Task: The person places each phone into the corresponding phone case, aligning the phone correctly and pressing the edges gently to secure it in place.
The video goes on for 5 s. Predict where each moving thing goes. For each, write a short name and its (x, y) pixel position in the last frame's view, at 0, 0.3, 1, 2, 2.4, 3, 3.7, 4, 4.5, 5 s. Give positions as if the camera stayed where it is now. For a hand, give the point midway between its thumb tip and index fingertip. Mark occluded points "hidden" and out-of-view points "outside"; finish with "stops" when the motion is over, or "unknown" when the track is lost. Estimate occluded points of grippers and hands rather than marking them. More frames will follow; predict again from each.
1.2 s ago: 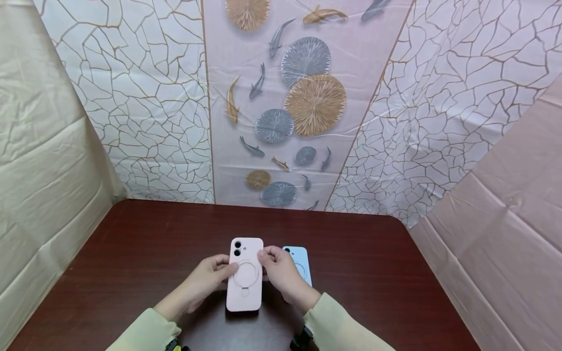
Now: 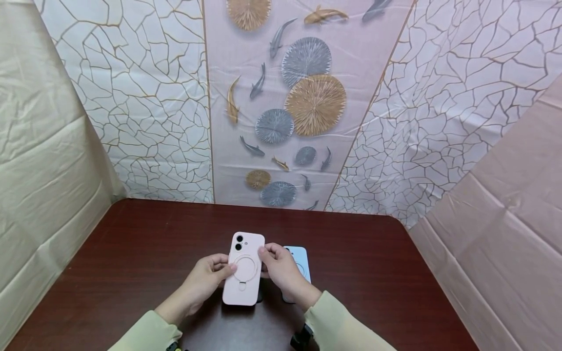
phone in a pink case: (243, 268) (242, 268) (237, 257) (238, 257) (240, 257) (243, 251) (246, 247) (245, 248) (251, 260) (239, 279)
left hand: (244, 262) (243, 262) (238, 252) (239, 253) (239, 253) (247, 265) (247, 268) (246, 270) (250, 278) (236, 248)
right hand: (263, 248) (263, 249) (255, 261) (255, 264) (256, 264) (261, 256) (262, 254) (263, 249) (266, 248) (253, 264)

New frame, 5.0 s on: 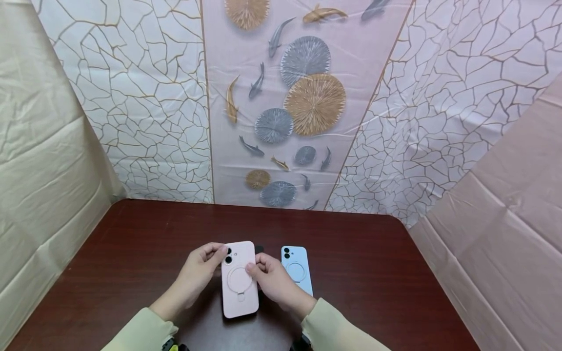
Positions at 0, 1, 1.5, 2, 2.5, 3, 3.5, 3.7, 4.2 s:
phone in a pink case: (239, 279) (242, 266) (226, 272) (200, 271) stops
left hand: (236, 248) (241, 272) (226, 273) (198, 267) (198, 267) stops
right hand: (252, 265) (256, 254) (242, 265) (221, 264) stops

